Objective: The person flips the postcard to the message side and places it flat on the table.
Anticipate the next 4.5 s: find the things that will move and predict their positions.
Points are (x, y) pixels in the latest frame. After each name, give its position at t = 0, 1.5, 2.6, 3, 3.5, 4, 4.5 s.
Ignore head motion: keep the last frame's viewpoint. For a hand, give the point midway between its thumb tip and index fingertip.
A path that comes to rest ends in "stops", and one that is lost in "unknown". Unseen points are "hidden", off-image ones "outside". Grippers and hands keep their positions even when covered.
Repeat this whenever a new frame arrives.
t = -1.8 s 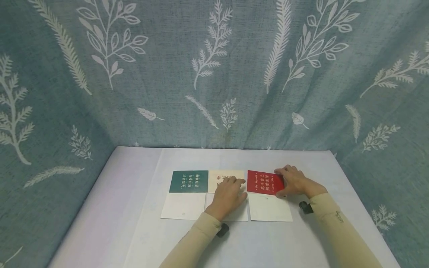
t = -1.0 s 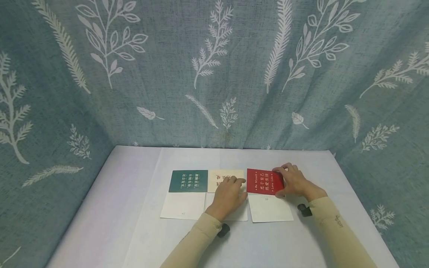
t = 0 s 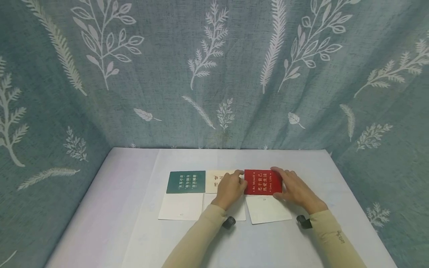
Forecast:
red postcard with white back: (263, 182) (264, 191) (266, 191) (264, 192) (262, 189) (263, 182) (263, 181)
left hand: (238, 176) (238, 185) (239, 187) (238, 187) (238, 186) (239, 180) (240, 179)
right hand: (267, 182) (274, 188) (279, 188) (274, 191) (273, 188) (272, 182) (271, 182)

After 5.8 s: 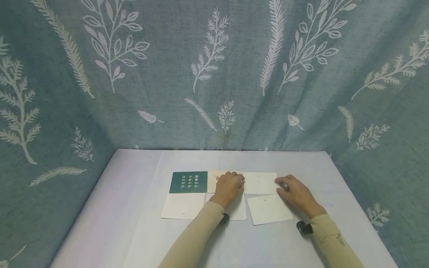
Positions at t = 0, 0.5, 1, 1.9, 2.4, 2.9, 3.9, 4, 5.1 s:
cream postcard with red lettering: (215, 181) (215, 181) (215, 181) (226, 181) (225, 179) (225, 180) (226, 183) (226, 184) (236, 185)
left hand: (236, 179) (226, 180) (215, 176) (210, 177) stops
right hand: (271, 185) (270, 181) (258, 183) (232, 177) (231, 171) (233, 169) (239, 179) (239, 179) (244, 177)

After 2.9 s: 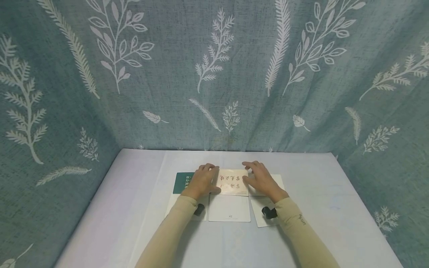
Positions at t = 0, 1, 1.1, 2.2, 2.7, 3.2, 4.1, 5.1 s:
cream postcard with red lettering: (231, 182) (231, 186) (232, 187) (242, 190) (240, 197) (239, 203) (241, 212) (238, 215)
left hand: (214, 178) (215, 177) (214, 176) (213, 176) (211, 182) (211, 186) (213, 193) (210, 194)
right hand: (237, 170) (243, 180) (243, 180) (248, 178) (247, 186) (247, 190) (248, 192) (245, 197)

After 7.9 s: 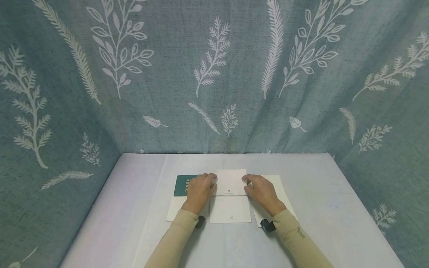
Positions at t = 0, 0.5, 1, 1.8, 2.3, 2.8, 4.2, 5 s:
cream postcard with red lettering: (229, 182) (229, 183) (231, 182) (231, 180) (243, 186) stops
green postcard with white back: (186, 185) (186, 185) (186, 185) (186, 185) (186, 185) (186, 185) (199, 186) (195, 176)
left hand: (210, 180) (210, 181) (210, 182) (210, 182) (208, 182) (188, 178) (172, 181) (164, 172)
right hand: (238, 183) (239, 184) (239, 185) (239, 185) (237, 182) (228, 179) (203, 186) (209, 174)

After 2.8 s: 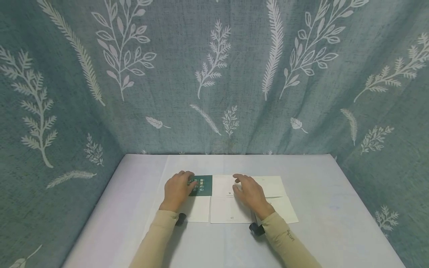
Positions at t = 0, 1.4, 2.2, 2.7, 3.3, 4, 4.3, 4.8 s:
green postcard with white back: (196, 185) (197, 185) (193, 175) (206, 174) (226, 183) (233, 194) stops
left hand: (190, 178) (174, 181) (166, 173) (178, 171) (198, 179) (206, 188) (207, 189) (207, 192)
right hand: (229, 180) (204, 186) (210, 175) (222, 173) (237, 183) (244, 193) stops

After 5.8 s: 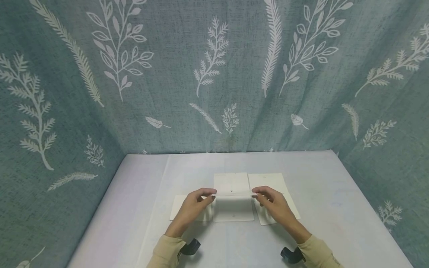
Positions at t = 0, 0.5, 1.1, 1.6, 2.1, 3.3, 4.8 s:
green postcard with white back: (234, 194) (233, 197) (231, 198) (227, 197) (217, 192) (197, 181) (195, 185)
left hand: (209, 193) (209, 193) (208, 195) (202, 194) (193, 190) (175, 179) (176, 183)
right hand: (248, 192) (247, 193) (244, 197) (238, 197) (228, 192) (208, 179) (208, 182)

